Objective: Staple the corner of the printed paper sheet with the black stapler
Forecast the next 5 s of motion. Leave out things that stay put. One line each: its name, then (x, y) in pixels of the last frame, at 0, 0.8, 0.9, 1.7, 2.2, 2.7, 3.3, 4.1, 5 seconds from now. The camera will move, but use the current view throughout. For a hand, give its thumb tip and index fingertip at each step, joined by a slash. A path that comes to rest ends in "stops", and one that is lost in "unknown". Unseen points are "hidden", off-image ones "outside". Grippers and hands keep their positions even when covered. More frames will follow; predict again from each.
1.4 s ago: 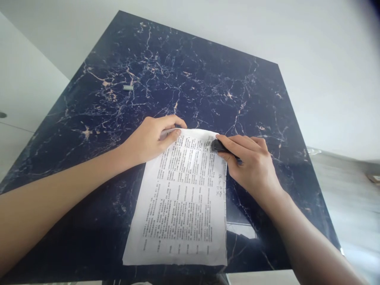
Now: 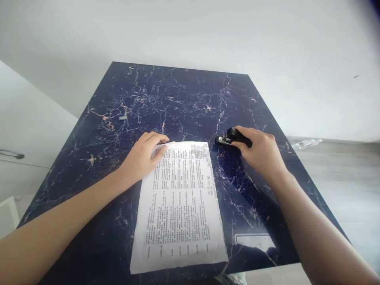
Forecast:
black stapler: (233, 139) (237, 139) (237, 139) (216, 140) (193, 160) stops
printed paper sheets: (179, 202) (182, 198) (185, 196) (191, 177) stops
left hand: (165, 147)/(169, 142) (179, 178)/(186, 160) (181, 183)/(187, 159) (183, 180)/(184, 157) (183, 180)/(177, 149) (183, 181)/(178, 150) (183, 180)/(178, 150) (180, 176)/(176, 149) (172, 176)/(171, 137)
right hand: (237, 140)/(231, 131) (241, 145)/(238, 133) (242, 147)/(240, 135) (225, 150)/(225, 140) (203, 166)/(198, 156) (216, 148)/(204, 150) (211, 151)/(203, 154) (211, 152)/(201, 154) (200, 169)/(199, 158)

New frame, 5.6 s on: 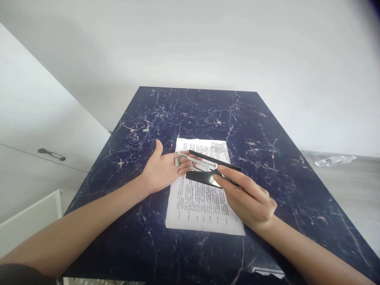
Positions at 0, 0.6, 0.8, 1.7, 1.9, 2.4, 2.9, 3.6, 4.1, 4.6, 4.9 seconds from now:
black stapler: (211, 170) (206, 167) (204, 168) stops
strip of staples: (145, 130) (145, 130) (145, 130) (145, 130) (145, 130) (145, 130) hidden hidden (180, 165) (176, 156) (174, 151)
strip of staples: (177, 162) hidden hidden hidden hidden (206, 188) (261, 141) hidden hidden hidden (262, 142)
left hand: (176, 147)/(193, 156) (163, 164)/(166, 170) (176, 183)/(185, 182) (188, 197)/(176, 206) (190, 200)/(181, 209) (197, 209)/(190, 196) (147, 133)/(144, 128) (153, 136)/(156, 134) (178, 167)/(182, 164) (179, 171)/(184, 168) (178, 159)/(180, 158)
right hand: (223, 184)/(215, 178) (212, 173)/(211, 162) (210, 174)/(208, 165) (201, 208)/(188, 205) (200, 208)/(195, 209) (218, 191)/(208, 193) (267, 143)/(265, 142) (265, 141)/(260, 140) (243, 149)/(237, 149) (240, 151)/(235, 152) (240, 151)/(235, 152)

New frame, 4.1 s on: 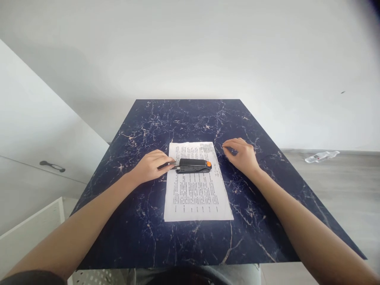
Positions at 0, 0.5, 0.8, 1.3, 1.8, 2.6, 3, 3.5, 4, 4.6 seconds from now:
strip of staples: (173, 163) (169, 156) (167, 152) (164, 146) hidden hidden hidden hidden hidden hidden
left hand: (172, 166)/(176, 163) (173, 169)/(177, 167) (171, 159)/(173, 158) (164, 145)/(167, 145) (173, 168)/(178, 165) (172, 171)/(179, 168) (165, 171)/(178, 164) (172, 167)/(179, 160) (178, 163)/(180, 161) (161, 150)/(156, 139)
right hand: (226, 147)/(222, 148) (225, 150)/(220, 151) (224, 149)/(221, 150) (225, 149)/(221, 151) (224, 150)/(220, 151) (224, 151)/(220, 152) (223, 150)/(219, 151) (201, 174)/(196, 157) (201, 171)/(197, 158) (202, 173)/(197, 161)

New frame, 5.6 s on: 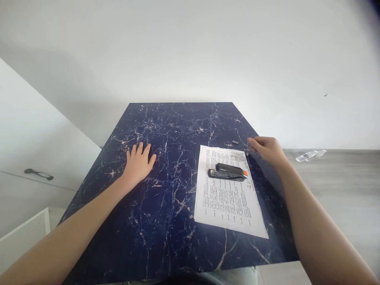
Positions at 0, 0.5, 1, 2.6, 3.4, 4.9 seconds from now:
black stapler: (228, 172) (228, 172) (228, 172) (228, 172) (228, 172) (189, 181)
printed paper sheets: (227, 188) (227, 188) (227, 188) (227, 188) (227, 188) (192, 197)
left hand: (154, 155)/(149, 145) (154, 155)/(149, 145) (154, 155)/(149, 145) (117, 143)/(105, 147) stops

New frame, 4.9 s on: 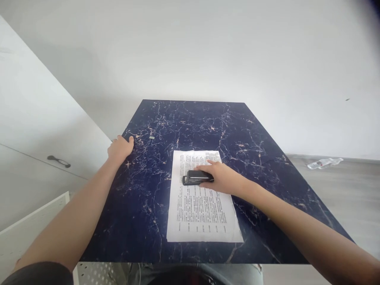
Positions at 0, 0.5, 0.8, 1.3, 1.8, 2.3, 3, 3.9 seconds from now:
black stapler: (198, 177) (235, 154) (239, 156) (237, 158) (238, 160) (238, 161) (226, 162) (227, 162)
printed paper sheets: (201, 193) (199, 194) (198, 198) (197, 201) (197, 205) stops
left hand: (132, 137)/(120, 140) (185, 158)/(185, 148) (188, 166)/(188, 151) (185, 160)/(191, 159) (186, 160)/(190, 158) stops
right hand: (201, 184)/(195, 175) (232, 156)/(227, 150) (239, 156)/(236, 151) (234, 157)/(228, 148) (231, 160)/(225, 152) (231, 160)/(227, 156) (221, 161)/(216, 157) (221, 160)/(216, 157)

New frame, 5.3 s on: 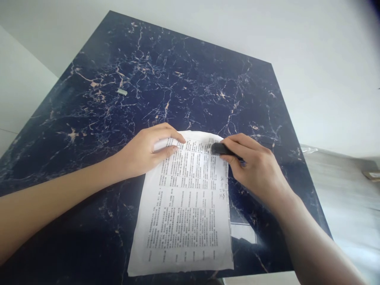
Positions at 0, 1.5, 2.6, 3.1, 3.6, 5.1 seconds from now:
black stapler: (227, 150) (257, 137) (201, 155) (203, 155) (202, 155) (212, 156)
printed paper sheets: (185, 198) (192, 201) (198, 173) stops
left hand: (179, 147)/(185, 144) (172, 150)/(180, 146) (178, 169)/(182, 132) (177, 169)/(181, 132) (175, 168)/(180, 132) (171, 132)/(187, 131)
right hand: (228, 153)/(219, 149) (258, 144)/(261, 133) (208, 164)/(208, 159) (230, 159)/(211, 148) (221, 163)/(208, 149) (220, 172)/(208, 176)

